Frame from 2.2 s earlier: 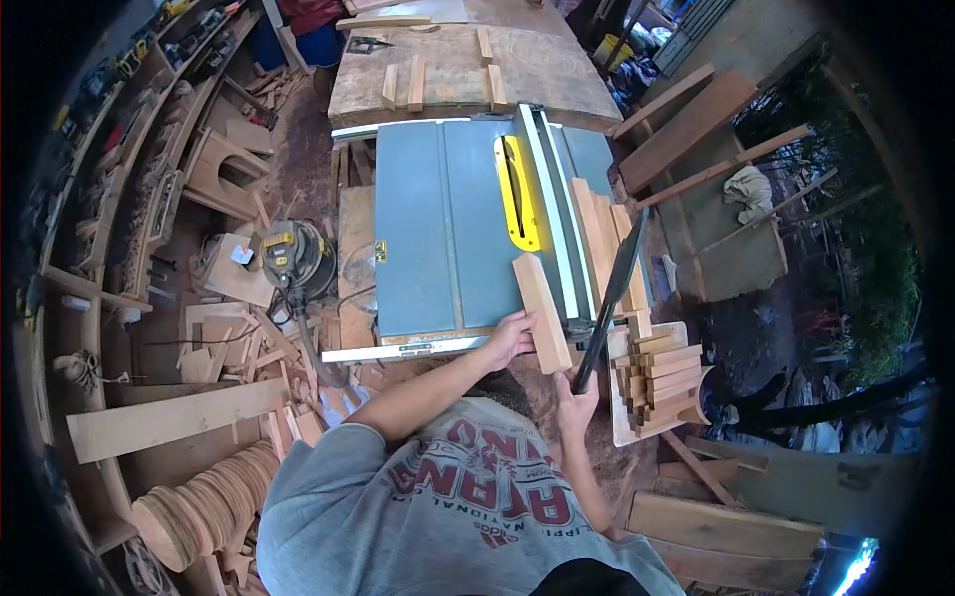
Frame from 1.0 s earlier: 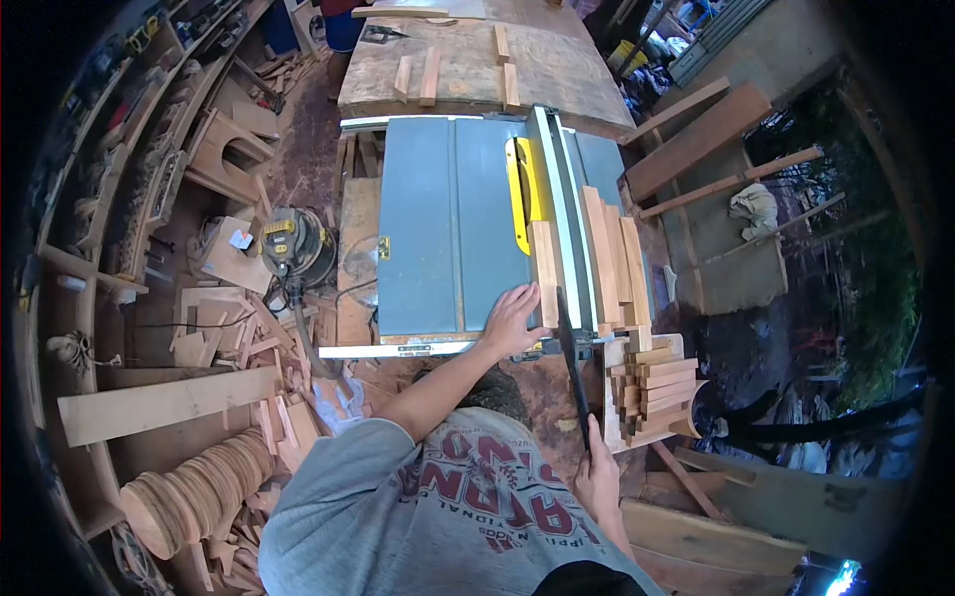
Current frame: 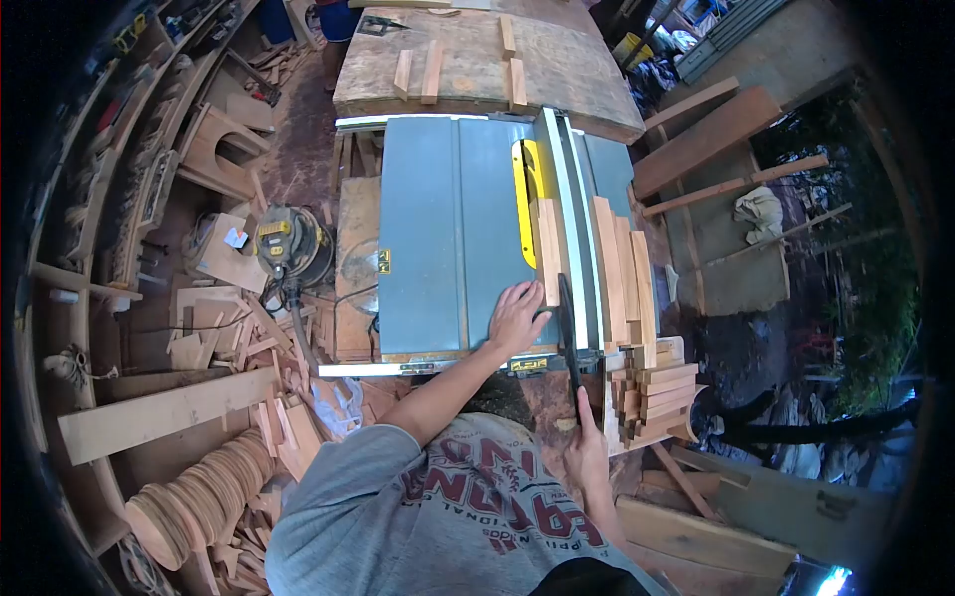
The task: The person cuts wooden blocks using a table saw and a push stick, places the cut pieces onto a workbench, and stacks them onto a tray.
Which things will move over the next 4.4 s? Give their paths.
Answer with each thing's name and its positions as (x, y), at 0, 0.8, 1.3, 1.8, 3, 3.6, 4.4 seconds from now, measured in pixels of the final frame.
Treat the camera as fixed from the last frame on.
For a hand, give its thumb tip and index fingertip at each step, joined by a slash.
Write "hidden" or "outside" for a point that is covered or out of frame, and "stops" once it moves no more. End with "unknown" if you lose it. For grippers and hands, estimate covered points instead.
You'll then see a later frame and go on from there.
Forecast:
black push stick: (570, 343) (564, 294) (564, 258) (553, 175) (522, 67) (507, 87) (674, 261)
short wooden block: (549, 252) (544, 206) (540, 180) (528, 112) (449, 79) stops
small wooden block: (518, 83) (518, 83) (518, 83) (518, 83) (504, 46) (424, 30) (424, 30)
left hand: (548, 315)/(541, 285) (534, 309)/(538, 288) (470, 270)/(462, 257) (405, 230)/(383, 217) (408, 229)/(384, 214) (410, 229)/(385, 212) (414, 236)/(397, 221)
right hand: (576, 438)/(585, 388) (570, 386)/(577, 334) (562, 348)/(571, 296) (563, 232)/(566, 189) (522, 88)/(519, 97) (495, 78)/(493, 88) (657, 314)/(670, 310)

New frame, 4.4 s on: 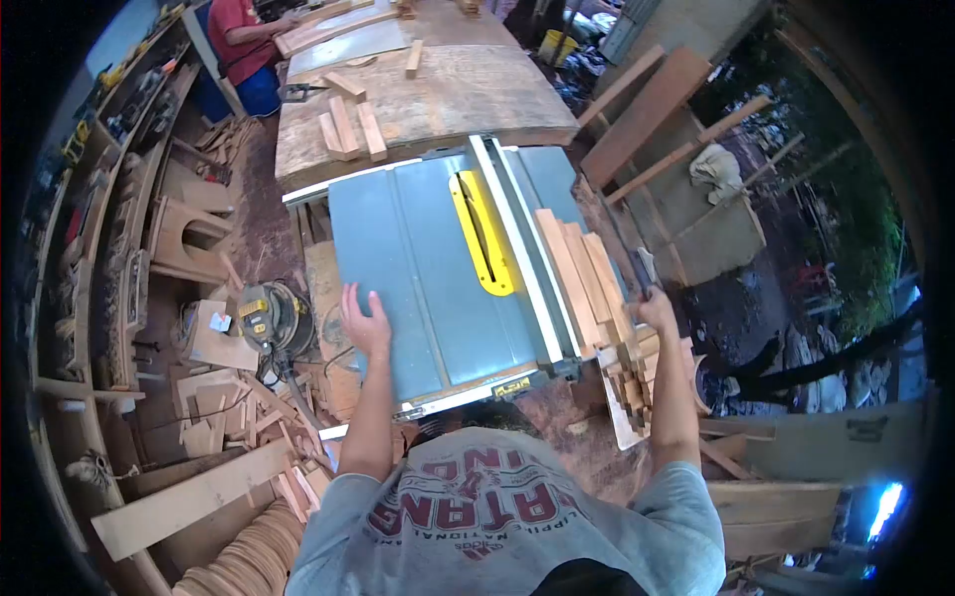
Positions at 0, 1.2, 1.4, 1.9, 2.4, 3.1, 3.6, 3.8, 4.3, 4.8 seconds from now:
black push stick: (630, 250) (506, 387) (485, 387) (547, 387) (563, 430) (551, 395) (536, 358) (531, 349) (526, 326) (517, 296)
short wooden block: hidden (526, 356) (525, 348) (518, 335) (518, 312) (510, 300) (497, 271) (495, 264) (491, 246) (481, 223)
left hand: (372, 295)/(354, 284) (534, 383)/(519, 355) (531, 384)/(511, 347) (529, 370)/(510, 336) (521, 346)/(502, 314) (514, 328)/(506, 316) (510, 330)/(503, 309) (508, 326)/(500, 301) (507, 328)/(497, 301) (492, 344)/(493, 334)
right hand: (626, 307)/(638, 299) (540, 429)/(555, 422) (541, 416)/(549, 408) (567, 458)/(569, 435) (586, 500)/(586, 466) (573, 467)/(571, 427) (562, 437)/(557, 391) (563, 428)/(552, 378) (548, 401)/(545, 356) (538, 376)/(536, 326)

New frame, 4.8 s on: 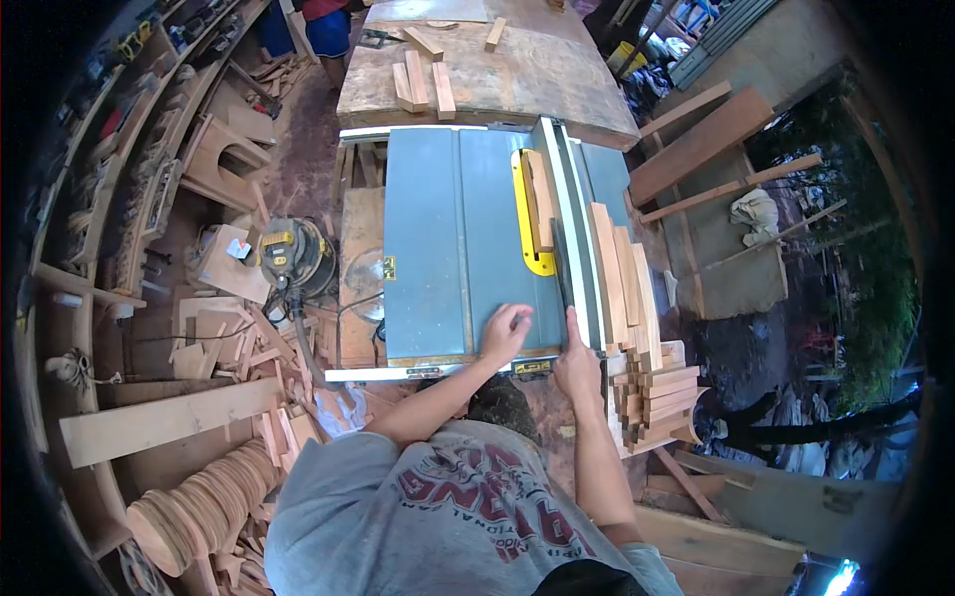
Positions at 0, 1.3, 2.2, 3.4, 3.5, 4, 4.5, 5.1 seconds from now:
black push stick: (564, 276) (668, 292) (643, 394) (604, 401) (602, 401) (640, 410) (583, 415) (572, 364)
short wooden block: (542, 198) (514, 81) stops
long pale wooden block: (646, 304) (646, 304) (574, 360) (555, 316) (555, 315) (555, 301) (552, 283) (548, 257)
left hand: (527, 318)/(529, 309) (521, 363)/(522, 353) (569, 409)/(568, 355) (557, 400)/(547, 326) (556, 400)/(546, 324) (555, 382)/(546, 308) (555, 359)/(545, 302) (554, 331)/(542, 289)
right hand: (566, 359)/(576, 309) (652, 347)/(665, 338) (600, 436)/(611, 433) (584, 397)/(571, 397) (584, 395)/(570, 394) (609, 422)/(607, 412) (593, 493)/(603, 461) (572, 447)/(585, 408)

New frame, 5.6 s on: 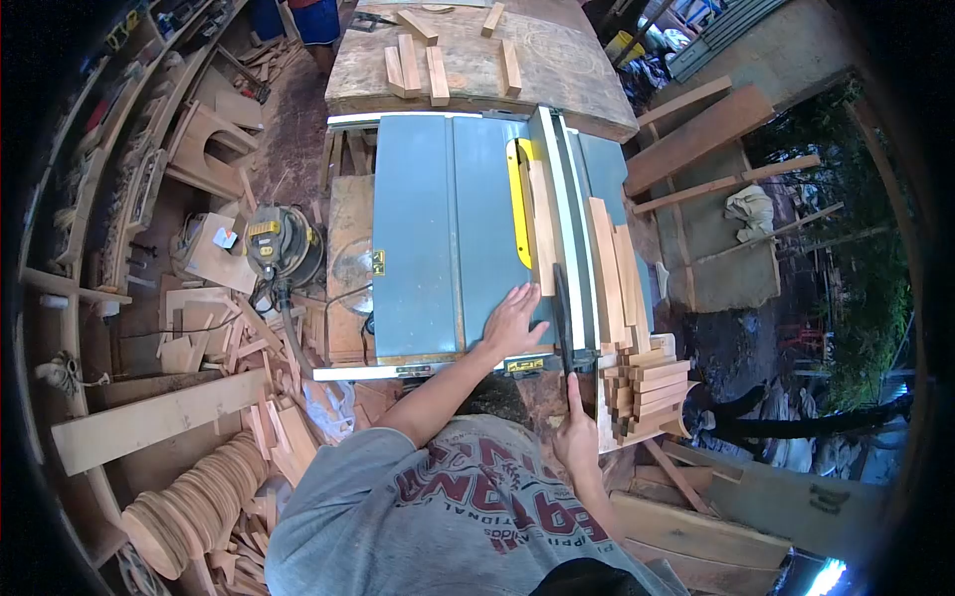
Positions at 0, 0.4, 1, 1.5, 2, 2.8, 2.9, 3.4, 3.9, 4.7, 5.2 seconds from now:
black push stick: (566, 328) (563, 296) (556, 243) (544, 151) (551, 103) (626, 95) (657, 161) (657, 261) (677, 282) (691, 392) (694, 425)
long pale wooden block: (543, 226) (540, 201) (529, 157) (516, 92) (492, 71) stops
long tapered wooden block: hidden hidden hidden hidden hidden hidden hidden (639, 283) (643, 292) (631, 321) (616, 350)
left hand: (544, 323)/(535, 286) (536, 315)/(536, 301) (498, 296)/(493, 294) (401, 239)/(375, 227) (406, 236)/(374, 221) (413, 236)/(382, 221) (413, 239)/(383, 223) (419, 243)/(388, 226) (416, 250)/(388, 232) (622, 310)/(622, 292) (613, 358)/(618, 326)
right hand: (564, 424)/(576, 373) (562, 391)/(573, 340) (557, 326)/(567, 276) (560, 192)/(558, 156) (567, 111)/(556, 94) (636, 140)/(637, 141) (664, 205)/(664, 205) (630, 324)/(648, 318) (640, 342)/(657, 338) (653, 414)/(665, 401) (640, 457)/(657, 437)

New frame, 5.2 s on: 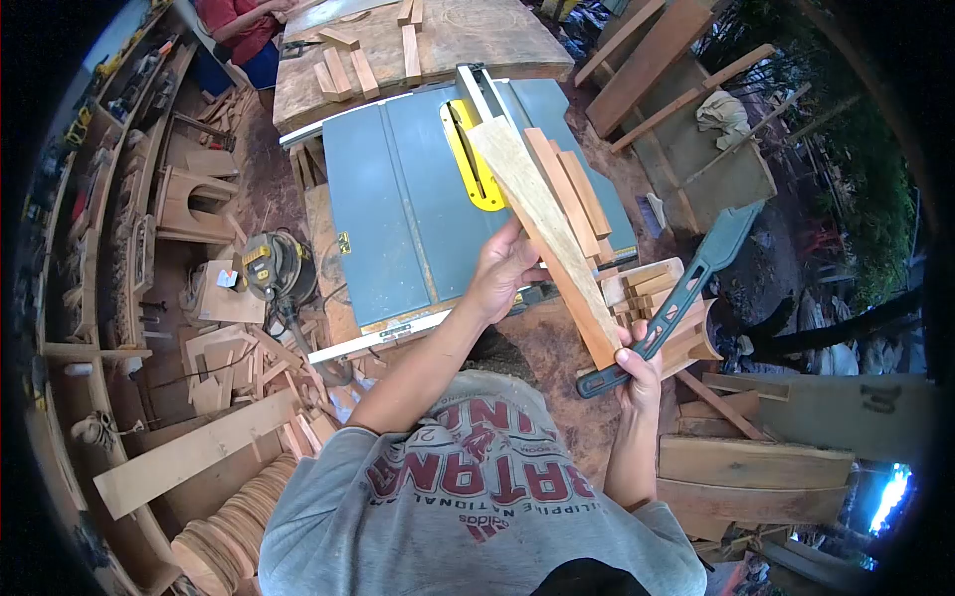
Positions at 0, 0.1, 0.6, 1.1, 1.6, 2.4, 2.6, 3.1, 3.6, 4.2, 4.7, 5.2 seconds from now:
black push stick: (675, 305) (661, 313) (632, 308) (620, 333) (587, 337) (619, 319) (613, 292) (557, 327) (544, 318) (527, 273) (515, 241) (501, 206)
long tapered wooden block: (548, 238) (551, 239) (566, 239) (529, 296) (523, 269) (513, 242) (512, 238) (499, 223) (503, 207) (491, 188) (481, 164) (470, 141)
left hand: (532, 239)/(543, 214) (538, 246)/(545, 213) (555, 259)/(535, 206) (521, 312)/(495, 275) (534, 357)/(518, 296) (530, 320)/(505, 270) (528, 312)/(503, 263) unknown
right hand: (619, 354)/(637, 330) (623, 357)/(633, 335) (626, 347)/(617, 334) (575, 369)/(591, 365) (556, 330)/(557, 337) (587, 329)/(577, 328) (592, 345)/(590, 335) (586, 411)/(585, 372) (571, 402)/(567, 357) (558, 362)/(551, 313) (547, 335)/(537, 283) (527, 294)/(521, 244)

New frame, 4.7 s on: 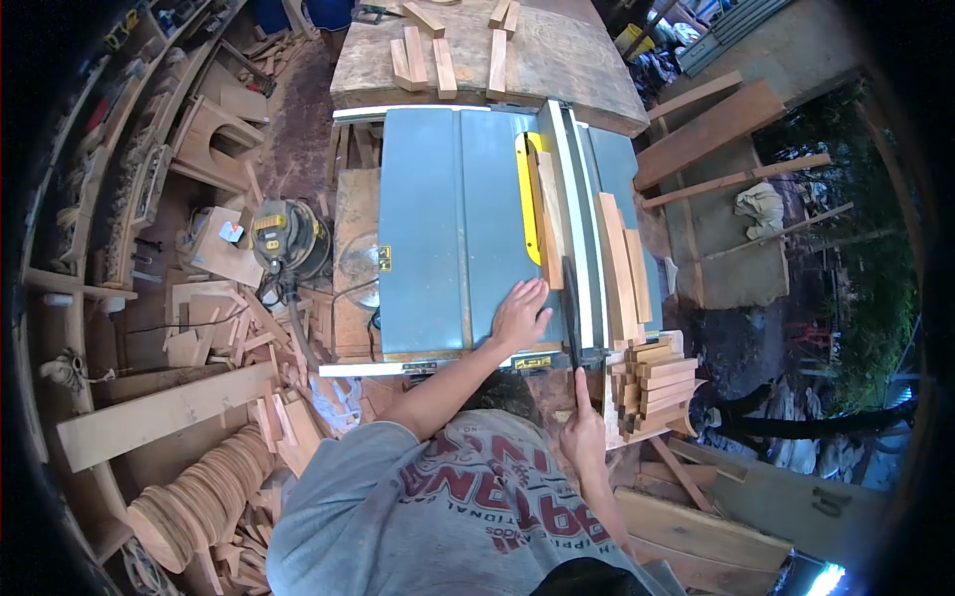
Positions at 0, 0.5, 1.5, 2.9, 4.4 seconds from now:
black push stick: (573, 320) (568, 280) (643, 165) (553, 320) (509, 316)
long tapered wooden block: (551, 219) (543, 187) (521, 66) stops
left hand: (549, 311)/(545, 284) (535, 303)/(539, 289) (477, 354)/(480, 346) (442, 386)/(447, 394) (525, 277)/(517, 273)
right hand: (577, 417)/(584, 369) (569, 374)/(579, 325) (645, 226)/(643, 210) (574, 387)/(578, 368) (544, 367)/(541, 341)

